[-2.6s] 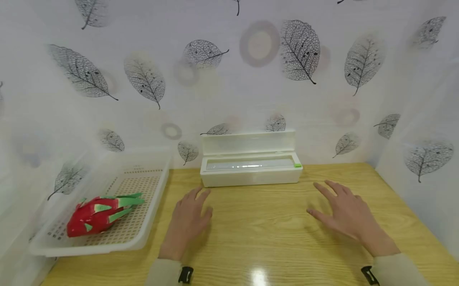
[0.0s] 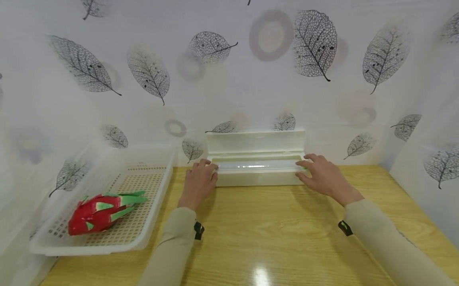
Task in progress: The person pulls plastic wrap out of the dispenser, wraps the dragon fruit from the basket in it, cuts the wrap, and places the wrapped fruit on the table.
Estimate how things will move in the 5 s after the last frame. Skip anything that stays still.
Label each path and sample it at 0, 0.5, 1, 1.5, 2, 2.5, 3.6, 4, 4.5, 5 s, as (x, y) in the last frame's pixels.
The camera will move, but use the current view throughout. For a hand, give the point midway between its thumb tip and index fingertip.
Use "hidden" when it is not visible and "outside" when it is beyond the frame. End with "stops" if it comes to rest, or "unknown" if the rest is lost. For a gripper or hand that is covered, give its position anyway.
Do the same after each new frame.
left hand: (217, 171) (217, 171) (217, 169) (216, 165) (217, 160) (217, 160) (216, 163) (215, 162) (214, 158) (214, 155)
right hand: (297, 170) (297, 172) (297, 170) (297, 167) (296, 159) (295, 156) (298, 161) (300, 158) (301, 154) (302, 154)

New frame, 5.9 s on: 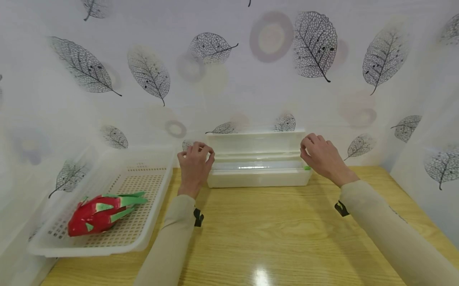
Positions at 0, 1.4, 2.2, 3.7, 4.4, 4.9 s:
right hand: (304, 150) (305, 146) (306, 144) (307, 141) (309, 138) (309, 136)

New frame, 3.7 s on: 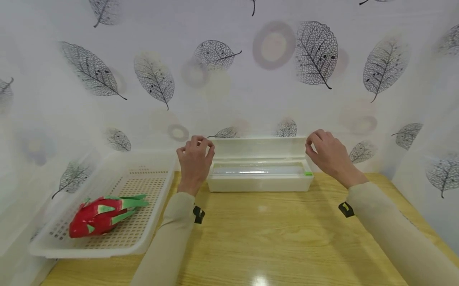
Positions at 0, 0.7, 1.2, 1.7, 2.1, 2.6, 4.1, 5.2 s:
right hand: (309, 146) (310, 143) (311, 141) (311, 139) (312, 137) (312, 136) (313, 132) (314, 129)

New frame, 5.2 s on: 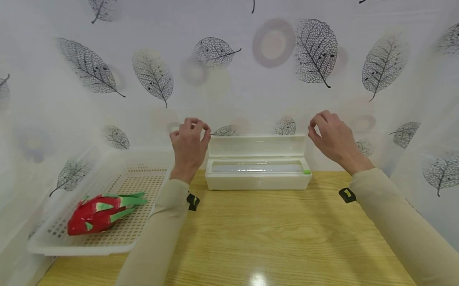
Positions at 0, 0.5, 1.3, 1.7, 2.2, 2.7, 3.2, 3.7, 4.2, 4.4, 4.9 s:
left hand: (207, 129) (207, 128) (206, 126) (206, 125) (206, 123) (205, 121) (205, 119) (205, 120) (205, 118) stops
right hand: (313, 128) (313, 126) (315, 124) (315, 122) (315, 121) (315, 117) (314, 116) (314, 116) (315, 113) stops

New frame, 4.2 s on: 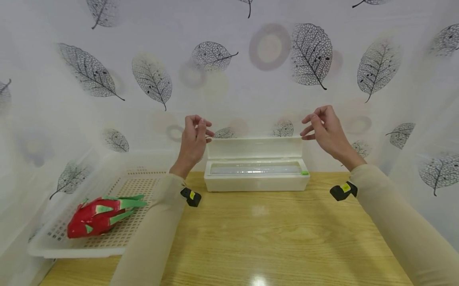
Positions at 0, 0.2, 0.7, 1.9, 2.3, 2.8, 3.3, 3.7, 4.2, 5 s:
clear plastic wrap: (257, 145) (257, 144) (256, 143) (257, 141) (256, 140) (256, 139) (256, 138) (257, 137) stops
left hand: (203, 120) (203, 119) (203, 117) (202, 111) (201, 109) (201, 107) (201, 105) (200, 103) (199, 102) (197, 97)
right hand: (312, 115) (312, 114) (312, 111) (314, 106) (313, 103) (314, 100) (315, 100) (316, 98) (317, 96) (317, 90)

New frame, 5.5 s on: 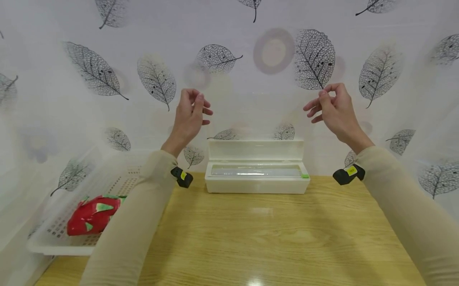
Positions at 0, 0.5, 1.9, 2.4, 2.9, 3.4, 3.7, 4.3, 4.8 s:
clear plastic wrap: (259, 133) (259, 132) (259, 127) (259, 126) (259, 124) (259, 122) (260, 122) stops
left hand: (202, 95) (201, 91) (199, 83) (197, 80) (197, 77) (196, 74) (195, 72) (195, 69) (194, 67)
right hand: (321, 91) (322, 88) (323, 78) (324, 75) (325, 71) (326, 68) (327, 66) (328, 62) (329, 60)

